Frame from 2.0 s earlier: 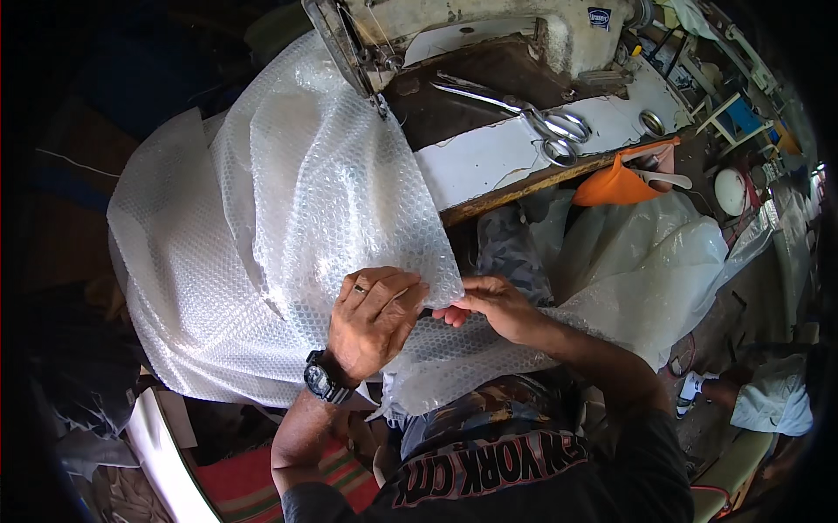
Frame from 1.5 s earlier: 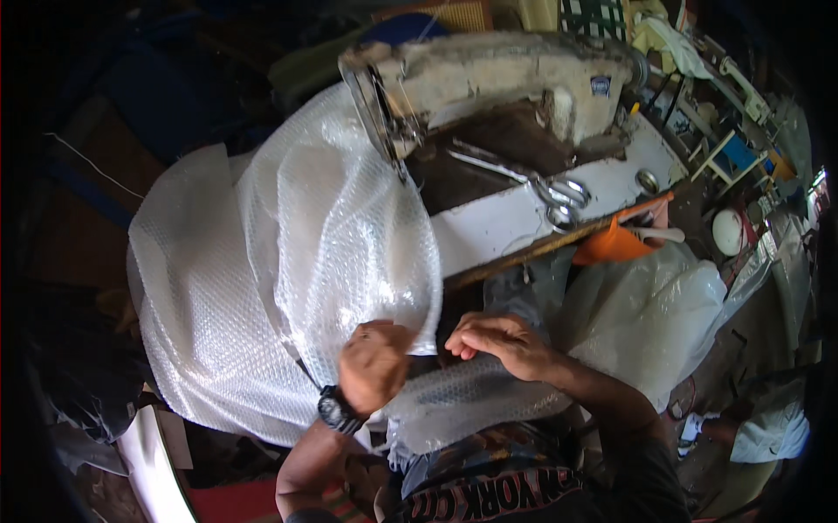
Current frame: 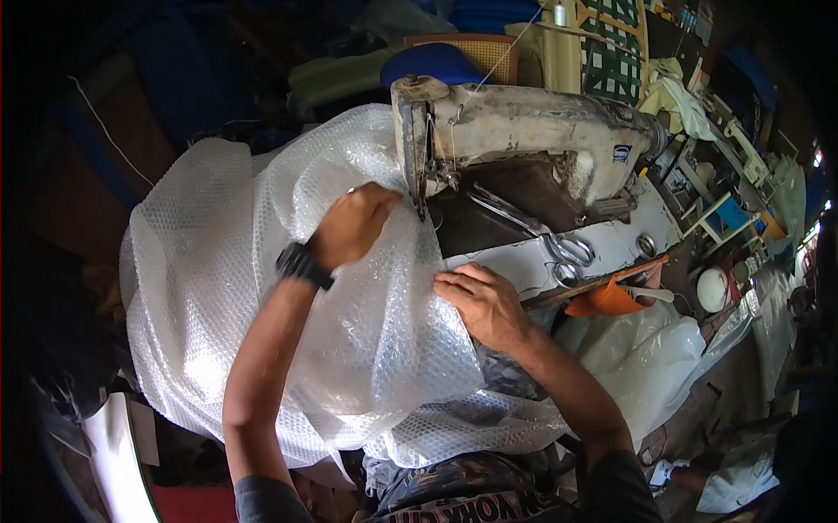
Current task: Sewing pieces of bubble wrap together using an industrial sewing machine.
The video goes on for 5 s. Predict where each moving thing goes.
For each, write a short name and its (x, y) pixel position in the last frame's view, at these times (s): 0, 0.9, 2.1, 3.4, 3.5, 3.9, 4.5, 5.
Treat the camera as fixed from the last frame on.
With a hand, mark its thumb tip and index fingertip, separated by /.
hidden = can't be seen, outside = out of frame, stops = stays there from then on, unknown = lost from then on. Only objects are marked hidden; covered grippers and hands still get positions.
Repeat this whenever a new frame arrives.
large sheet of bubble wrap: (301, 288) (303, 276) (301, 286) (293, 290) (285, 286) (297, 277) (299, 269) (302, 276)
left hand: (390, 210)/(397, 202) (403, 194)/(404, 183) (377, 202)/(378, 184) (389, 197)/(395, 189) (396, 199)/(401, 190) (406, 209)/(409, 194) (384, 180)/(383, 177) (376, 174)/(374, 167)
right hand: (450, 297)/(439, 286) (458, 290)/(442, 274) (467, 275)/(449, 249) (469, 312)/(460, 305) (468, 314)/(459, 308) (470, 316)/(461, 309) (449, 275)/(438, 272) (445, 261)/(436, 255)

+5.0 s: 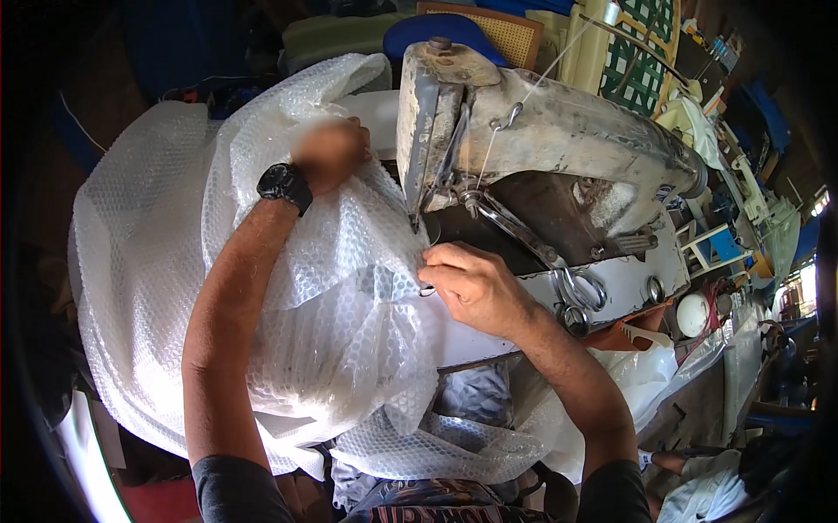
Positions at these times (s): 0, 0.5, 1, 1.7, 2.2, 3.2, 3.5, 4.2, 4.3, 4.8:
large sheet of bubble wrap: (262, 281) (256, 277) (253, 276) (255, 263) (242, 264) (218, 289) (200, 297) (191, 324) stops
large metal scissors: (550, 259) (550, 259) (550, 259) (550, 259) (550, 259) (550, 259) (550, 259) (561, 265) (554, 272) (404, 341)
sewing machine handwheel: (694, 174) (694, 174) (694, 174) (693, 170) (688, 175) (690, 174) (688, 167) (705, 187) stops
left hand: (363, 155)/(361, 145) (354, 146)/(351, 136) (347, 140)/(341, 132) (348, 147)/(346, 140) (317, 175)/(312, 168) (264, 276)/(265, 265) (244, 328)/(243, 318) (207, 311)/(205, 307) (206, 313)/(205, 307) (195, 309)/(196, 305)
right hand: (437, 281)/(428, 275) (430, 277)/(428, 258) (440, 277)/(443, 266) (691, 127)/(696, 137) (699, 149)/(693, 159) (704, 154)/(695, 161) (693, 159)/(696, 163) (573, 301)/(575, 308) (566, 305)/(569, 313) (437, 380)/(445, 393)

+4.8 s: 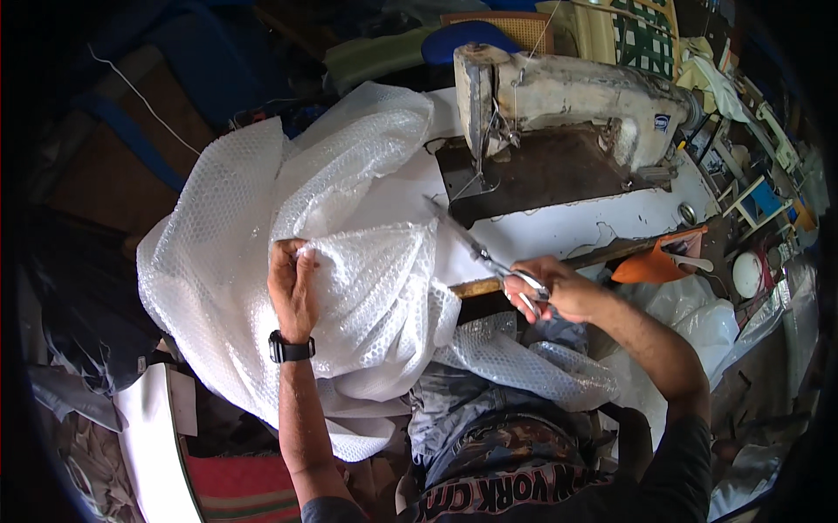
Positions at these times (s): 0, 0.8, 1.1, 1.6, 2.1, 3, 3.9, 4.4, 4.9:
large sheet of bubble wrap: (304, 268) (327, 272) (323, 273) (311, 302) (348, 292) (285, 428) (350, 435) (347, 435) (326, 454)
large metal scissors: (484, 256) (586, 198) stops
left hand: (310, 248)/(310, 247) (382, 337)/(373, 298) (337, 225)/(314, 217) (509, 408)/(533, 376) (446, 366)/(428, 328) (314, 464)/(307, 445) (345, 495)/(349, 492) (347, 452)/(347, 447) (265, 453)/(282, 436)
right hand: (513, 281)/(521, 300) (569, 249)/(575, 221) (422, 366)/(419, 327) (434, 352)/(441, 254) (514, 273)/(499, 261) (443, 373)/(441, 331) (391, 348)/(391, 340) (352, 360)/(355, 349) (385, 371)/(381, 361)

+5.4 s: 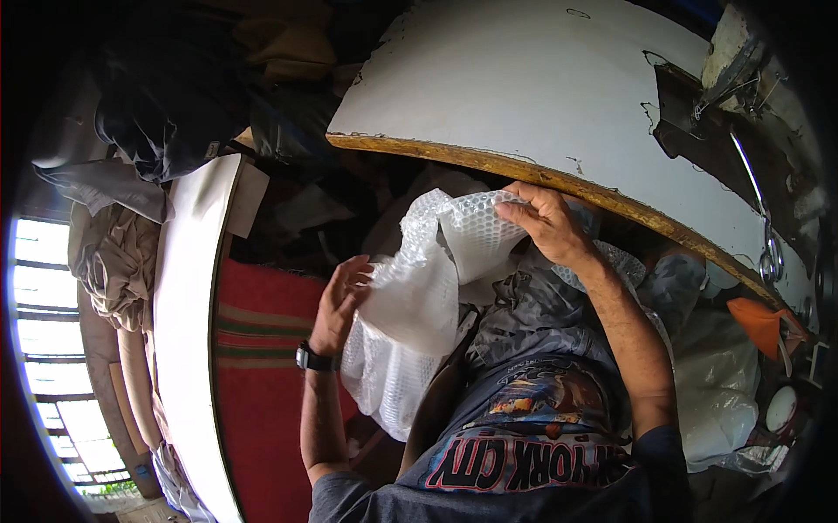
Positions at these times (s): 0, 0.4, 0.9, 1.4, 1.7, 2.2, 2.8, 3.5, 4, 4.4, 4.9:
large sheet of bubble wrap: (416, 294) (429, 295) (406, 298) (408, 301) (407, 295) (407, 294) (446, 321) (397, 267) (395, 247) (393, 248) (361, 284)
left hand: (371, 289)/(365, 260) (394, 291)/(398, 286) (359, 275)/(364, 283) (361, 271)/(366, 277) (350, 266)/(356, 271) (332, 289)/(337, 291) (421, 284)/(433, 260) (313, 187)/(316, 176) (297, 173)/(298, 171) (275, 196)/(281, 192) (255, 224)/(265, 211)
right hand: (499, 207)/(495, 204) (493, 210)/(491, 205) (504, 210)/(501, 199) (443, 319)/(444, 305) (440, 327)/(440, 298) (436, 309)/(433, 289) (468, 428)/(458, 415) (542, 243)/(546, 234) (550, 237)/(557, 221) (558, 221)/(564, 205) (486, 406)/(478, 382)

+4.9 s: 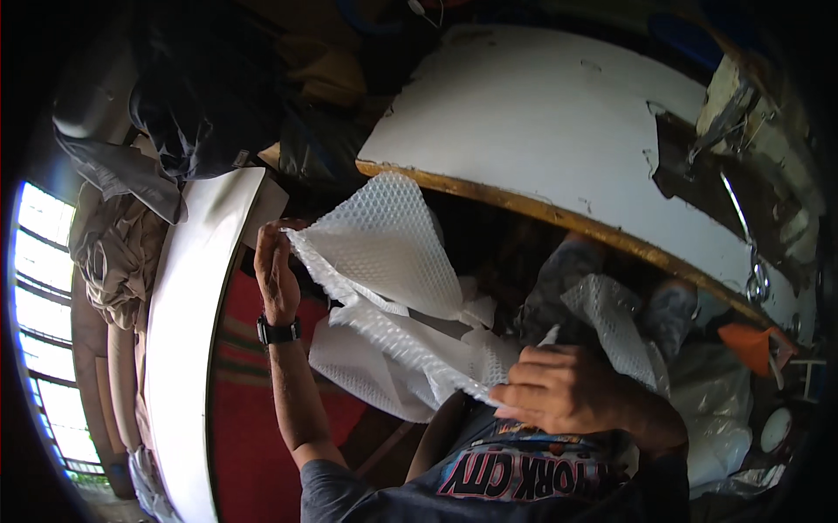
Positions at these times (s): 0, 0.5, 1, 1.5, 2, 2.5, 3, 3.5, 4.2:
large sheet of bubble wrap: (393, 301) (390, 311) (372, 311) (401, 308) (400, 327) (380, 318) (379, 317) (391, 300) (402, 314)
left hand: (284, 233)/(295, 221) (264, 234)/(268, 216) (220, 222)/(226, 211) (247, 282)/(258, 272) (294, 330)/(294, 312) (254, 309)/(250, 294) (282, 313)/(277, 291) (291, 304)/(286, 279) (464, 320)/(465, 313)
right hand: (506, 420)/(500, 396) (503, 421)/(498, 413) (486, 459)/(473, 446) (551, 314)/(550, 309) (526, 350)/(523, 345) (476, 339)/(477, 335) (468, 327)/(471, 326) (495, 257)/(504, 266) (490, 276)/(481, 258)

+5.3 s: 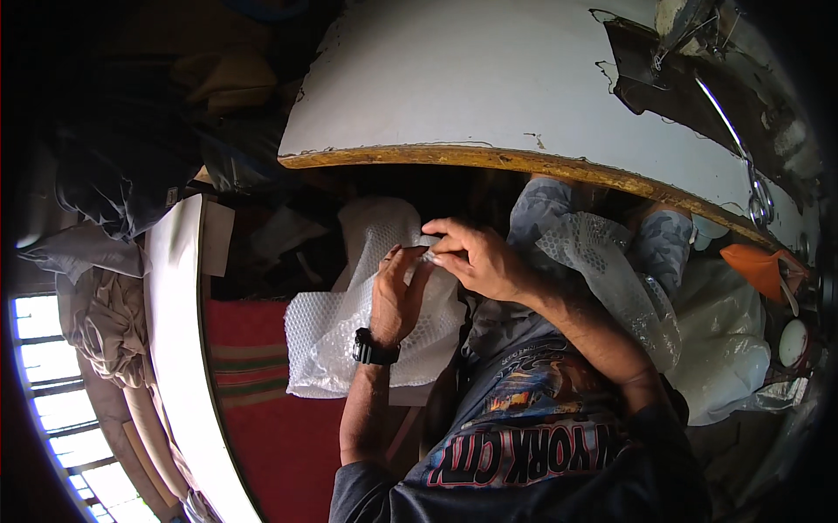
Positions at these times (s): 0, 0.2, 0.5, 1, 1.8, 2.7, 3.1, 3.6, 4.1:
large sheet of bubble wrap: (373, 314) (382, 312) (367, 313) (357, 311) (362, 306) (309, 271) (535, 174) (541, 187) (532, 188)
left hand: (422, 262)/(421, 249) (377, 256)/(374, 248) (318, 271)/(310, 258) (271, 275)/(267, 261) (281, 278)/(273, 260) (126, 237)/(109, 234) (657, 78)/(656, 70) (644, 107)/(637, 88) (637, 102)/(646, 92)
right hand: (440, 253)/(432, 228) (446, 277)/(448, 260) (406, 299)/(405, 280) (405, 295)/(394, 314) (417, 258)/(411, 249) (308, 329)/(315, 316) (651, 319)/(659, 298) (679, 149)/(674, 116) (661, 151)/(657, 121)

